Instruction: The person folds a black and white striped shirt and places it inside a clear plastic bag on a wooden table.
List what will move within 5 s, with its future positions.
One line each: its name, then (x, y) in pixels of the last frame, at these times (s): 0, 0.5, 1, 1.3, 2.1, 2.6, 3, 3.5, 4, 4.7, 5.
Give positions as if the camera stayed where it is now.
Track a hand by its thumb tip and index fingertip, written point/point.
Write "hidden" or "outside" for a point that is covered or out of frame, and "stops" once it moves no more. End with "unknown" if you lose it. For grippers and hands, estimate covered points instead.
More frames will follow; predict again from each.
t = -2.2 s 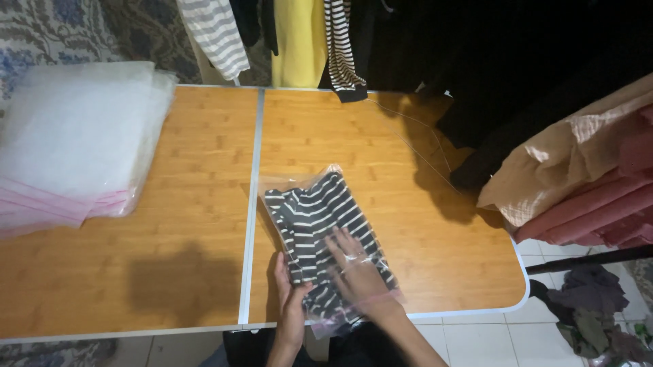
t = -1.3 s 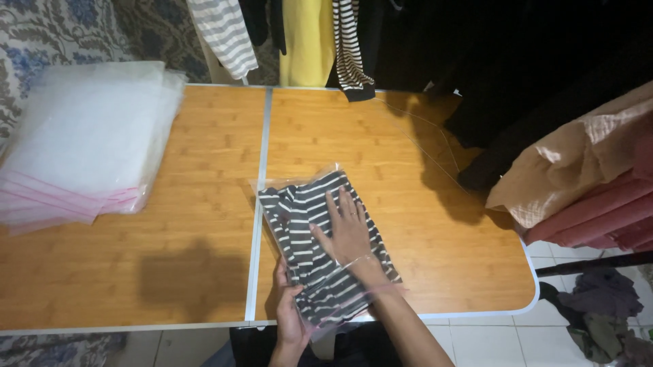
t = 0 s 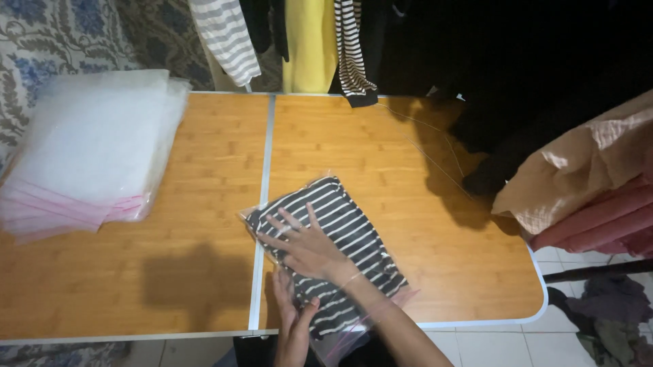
striped shirt in clear plastic bag: (326, 255) (351, 272) (350, 259) (352, 259) (356, 265) (350, 266) (342, 269) (336, 268) stops
left hand: (315, 297)/(278, 272) (325, 303)/(285, 269) (274, 232)/(264, 211) (277, 235)/(272, 220) (287, 236)/(273, 217) (285, 236)/(270, 219) (278, 241)/(278, 215) (320, 258)/(312, 225) (319, 258)/(309, 220) stops
right hand: (283, 256)/(258, 231) (309, 267)/(315, 233) (308, 269)/(298, 240) (308, 269)/(299, 241) (333, 288)/(328, 255) (344, 311)/(339, 274) (343, 319)/(335, 279) (334, 312)/(326, 273) (334, 312)/(325, 272) (334, 301)/(331, 261) (354, 292)/(366, 249)

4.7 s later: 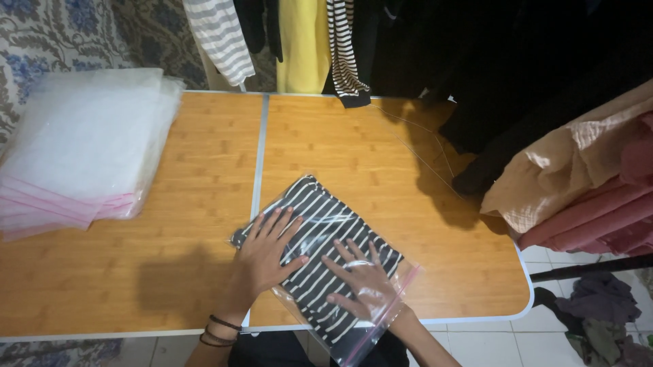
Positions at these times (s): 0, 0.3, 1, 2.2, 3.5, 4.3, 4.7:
striped shirt in clear plastic bag: (325, 263) (324, 262) (322, 261) (318, 267) (309, 267) stops
left hand: (311, 259)/(300, 217) (311, 258)/(297, 218) (310, 255)/(298, 215) (295, 235)/(287, 205) (291, 217)/(276, 192) (291, 220)/(273, 192) (293, 217)/(272, 185)
right hand: (325, 297)/(322, 257) (346, 288)/(358, 245) (332, 284)/(356, 234) (307, 311)/(304, 271) (300, 256)/(305, 224) (288, 225)/(300, 194) (271, 256)/(273, 223)

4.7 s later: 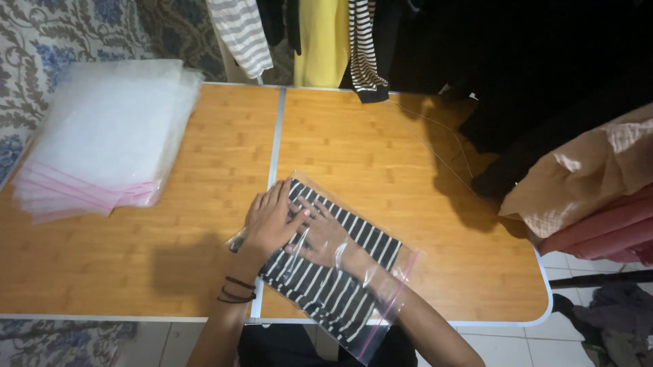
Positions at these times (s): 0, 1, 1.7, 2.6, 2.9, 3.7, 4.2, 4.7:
left hand: (306, 212)/(285, 179) (243, 243)/(230, 240) (247, 248)/(229, 237) (243, 248)/(215, 235) (298, 239)/(288, 212) (316, 245)/(292, 213) (297, 277)/(280, 242) (281, 236)/(277, 225)
right hand: (283, 250)/(286, 218) (286, 234)/(305, 195) (284, 219)/(297, 185) (388, 328)/(379, 296) (406, 290)/(408, 275) (334, 277)/(340, 230) (323, 266)/(339, 231) (328, 263)/(343, 229)

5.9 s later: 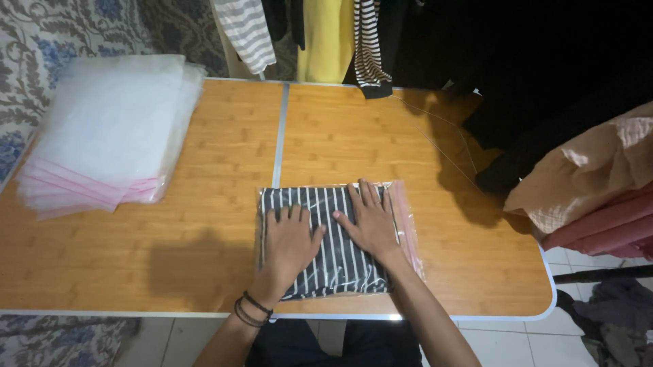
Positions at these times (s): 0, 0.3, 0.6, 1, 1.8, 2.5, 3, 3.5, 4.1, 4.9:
striped shirt in clear plastic bag: (335, 240) (333, 240) (334, 232) (332, 212) (333, 217) (333, 214) (333, 215) (326, 219) (323, 224) (336, 215)
left hand: (321, 235)/(302, 216) (326, 218)/(306, 187) (327, 210)/(308, 182) (327, 192)/(308, 166) (326, 195)/(307, 169) (326, 194)/(308, 165) (325, 223)/(308, 196) (320, 226)/(301, 200) (348, 171)/(334, 155) (382, 144)/(379, 144)
right hand: (335, 213)/(353, 184) (334, 213)/(352, 184) (335, 205)/(352, 178) (334, 186)/(350, 162) (336, 197)/(354, 172) (337, 196)/(356, 171) (338, 196)/(357, 172) (379, 179)/(376, 174) (389, 184)/(394, 178) (385, 190)/(388, 183)

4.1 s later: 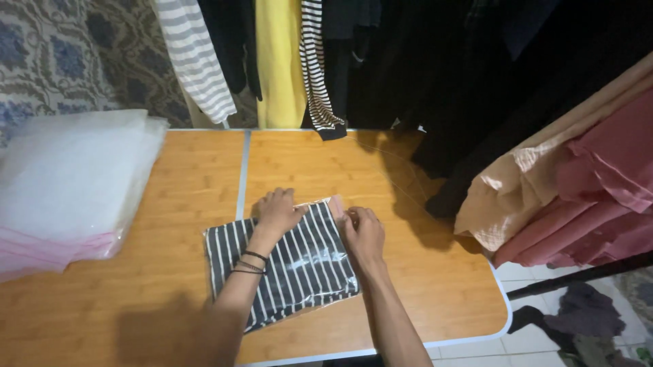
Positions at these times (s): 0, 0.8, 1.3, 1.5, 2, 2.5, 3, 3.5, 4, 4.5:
striped shirt in clear plastic bag: (286, 261) (298, 251) (362, 179) (347, 187) (308, 252) (312, 243) (299, 216) (305, 217) stops
left hand: (308, 206)/(293, 191) (336, 178)/(335, 178) (325, 109)/(325, 107) (291, 138)/(293, 138) (214, 252)/(224, 251) (228, 245)/(228, 238) (260, 282)/(252, 254) (270, 303)/(272, 288) (265, 308)/(260, 289) (270, 310)/(261, 290)
right hand: (346, 216)/(351, 210) (342, 223)/(347, 215) (403, 159)/(400, 148) (367, 185)/(370, 184) (256, 331)/(268, 308) (287, 272)/(292, 249) (319, 262)/(333, 235) (306, 285)/(311, 268) (266, 307)/(264, 287) (273, 307)/(268, 287)

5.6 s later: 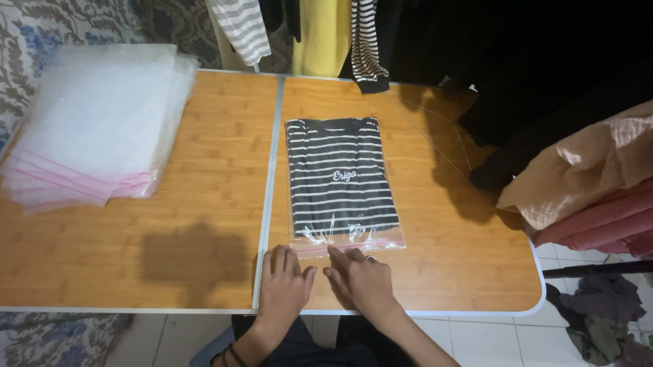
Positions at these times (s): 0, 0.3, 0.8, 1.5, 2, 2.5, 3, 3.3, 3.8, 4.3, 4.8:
striped shirt in clear plastic bag: (342, 183) (343, 184) (342, 183) (343, 184) (339, 196) (362, 256) (340, 242) (342, 248) stops
left hand: (315, 270)/(289, 259) (313, 270)/(290, 257) (309, 267)/(290, 257) (298, 246)/(289, 237) (312, 236)/(295, 239) (303, 247)/(300, 243) (303, 236)/(295, 229) (320, 253)/(315, 203) (338, 222)/(329, 203) stops
right hand: (329, 270)/(331, 247) (345, 263)/(349, 247) (374, 260)/(375, 247) (397, 238)/(401, 225) (381, 225)/(388, 222) (437, 237)/(435, 228) (383, 222)/(393, 218) (379, 232)/(385, 197) (348, 224)/(353, 204) stops

